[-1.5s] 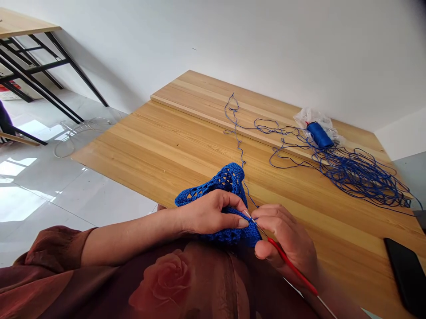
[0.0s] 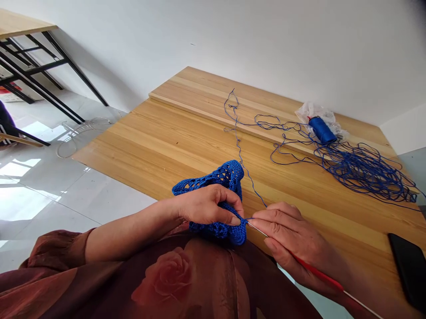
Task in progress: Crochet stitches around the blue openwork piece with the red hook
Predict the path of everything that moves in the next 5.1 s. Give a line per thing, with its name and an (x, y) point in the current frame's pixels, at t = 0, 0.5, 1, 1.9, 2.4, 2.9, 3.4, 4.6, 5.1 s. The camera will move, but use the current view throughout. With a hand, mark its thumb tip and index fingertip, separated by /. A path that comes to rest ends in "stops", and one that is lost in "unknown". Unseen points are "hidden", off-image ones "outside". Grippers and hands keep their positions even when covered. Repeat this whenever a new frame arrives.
blue openwork crochet piece: (222, 180) (220, 181) (227, 173) (218, 176) stops
red-handled crochet hook: (311, 269) (304, 239) (315, 224) (306, 232) (309, 228) (317, 232) (301, 257) (323, 238) (291, 260)
left hand: (241, 227)/(242, 225) (249, 221)/(244, 219) (246, 213)/(249, 209) (250, 215)/(248, 212) (251, 213)/(250, 211) (251, 215)/(246, 215) (250, 214)/(243, 215) (251, 224)/(252, 224) (256, 217)/(253, 216)
right hand: (267, 241)/(249, 225) (272, 223)/(259, 226) (276, 204)/(264, 209) (269, 209)/(258, 208) (269, 205)/(258, 210) (269, 220)/(258, 218) (257, 214)/(255, 220) (276, 229)/(263, 235) (265, 225)/(258, 215)

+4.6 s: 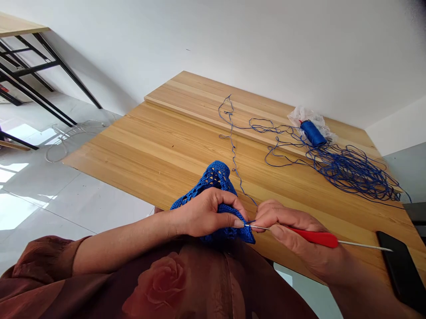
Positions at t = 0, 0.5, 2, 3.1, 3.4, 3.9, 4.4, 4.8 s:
red-handled crochet hook: (313, 237) (284, 260) (315, 275) (303, 228) (306, 223) (289, 246) (278, 258) (308, 266)
left hand: (245, 226)/(247, 226) (250, 219)/(247, 217) (240, 230)/(237, 228) (244, 215)/(241, 217) (244, 215)/(241, 218) (242, 216)/(239, 215) (246, 217)/(240, 216) (241, 218)/(244, 219)
right hand: (269, 230)/(257, 237) (259, 226)/(252, 217) (266, 244)/(247, 229) (263, 214)/(254, 219) (262, 220)/(253, 223) (252, 216)/(255, 224) (245, 226)/(246, 209) (261, 232)/(244, 224)

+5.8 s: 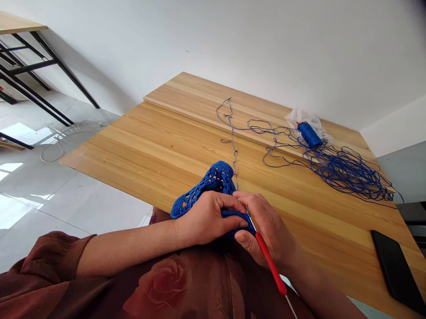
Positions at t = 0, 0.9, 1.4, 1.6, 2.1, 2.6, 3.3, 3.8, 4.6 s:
red-handled crochet hook: (270, 262) (305, 272) (315, 257) (301, 239) (299, 231) (294, 216) (297, 215) (299, 214) (283, 257)
left hand: (248, 223)/(249, 219) (243, 218)/(240, 218) (241, 234)/(239, 230) (245, 229)/(240, 225) (243, 217)/(241, 217) stops
right hand: (241, 237)/(238, 205) (266, 234)/(249, 222) (270, 240)/(247, 237) (270, 226)/(255, 234) (263, 214)/(250, 218) (265, 205)/(252, 212) (268, 208)/(253, 213) (268, 214)/(253, 215) (243, 220)/(245, 218)

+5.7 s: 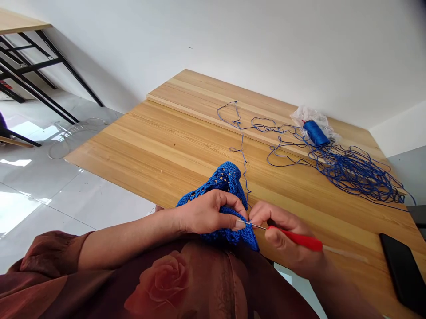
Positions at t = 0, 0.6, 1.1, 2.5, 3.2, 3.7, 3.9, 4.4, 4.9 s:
red-handled crochet hook: (300, 239) (283, 256) (286, 256) (300, 245) (303, 222) (308, 228) (290, 252) (291, 262) (319, 250)
left hand: (247, 230)/(246, 225) (246, 217)/(248, 216) (252, 218)/(247, 215) (245, 223)/(243, 221) (245, 214)/(242, 219) (242, 213)/(241, 216) (242, 214)/(241, 215) (247, 217)/(242, 216) (246, 221)/(245, 221)
right hand: (271, 233)/(257, 232) (256, 221)/(252, 214) (251, 221)/(255, 215) (266, 226)/(254, 227) (267, 215)/(255, 218) (259, 217)/(252, 224) (256, 213)/(254, 222) (249, 227)/(250, 211) (264, 228)/(251, 230)

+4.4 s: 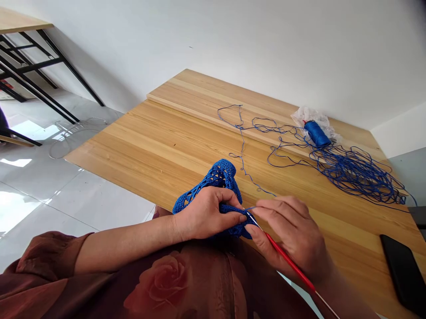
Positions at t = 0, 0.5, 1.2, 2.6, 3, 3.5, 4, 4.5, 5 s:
red-handled crochet hook: (292, 264) (320, 252) (285, 258) (306, 270) (316, 256) (303, 242) (309, 219) (302, 228) (274, 267)
left hand: (247, 218)/(242, 217) (246, 222)/(245, 222) (244, 219)/(249, 217) (243, 218)/(241, 216) (238, 231)/(238, 229) (244, 219)/(240, 216) (248, 217)/(241, 218) (243, 214)/(239, 216) (248, 221)/(245, 218)
right hand: (249, 228)/(250, 212) (264, 229)/(251, 231) (252, 220)/(251, 210) (266, 236)/(249, 220) (271, 240)/(248, 232) (264, 220)/(253, 214) (270, 219)/(255, 218) (256, 218)/(248, 222) (239, 233)/(239, 208)

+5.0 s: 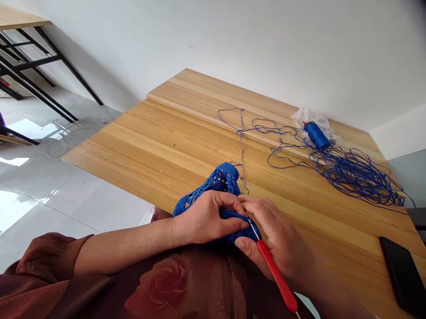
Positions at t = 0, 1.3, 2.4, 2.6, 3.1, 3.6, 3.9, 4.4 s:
red-handled crochet hook: (276, 273) (290, 259) (312, 275) (321, 255) (299, 241) (306, 223) (310, 216) (309, 217)
left hand: (249, 225)/(246, 222) (253, 226)/(252, 221) (244, 223)/(241, 220) (242, 225)/(241, 222) (249, 223)/(241, 220) (247, 219)/(243, 220) (247, 220)/(243, 221) (248, 215)/(242, 218)
right hand: (240, 237)/(240, 211) (252, 229)/(256, 203) (267, 236)/(252, 222) (275, 236)/(252, 230) (256, 224)/(249, 212) (270, 217)/(256, 219) (269, 221)/(256, 220) (269, 212)/(256, 214)

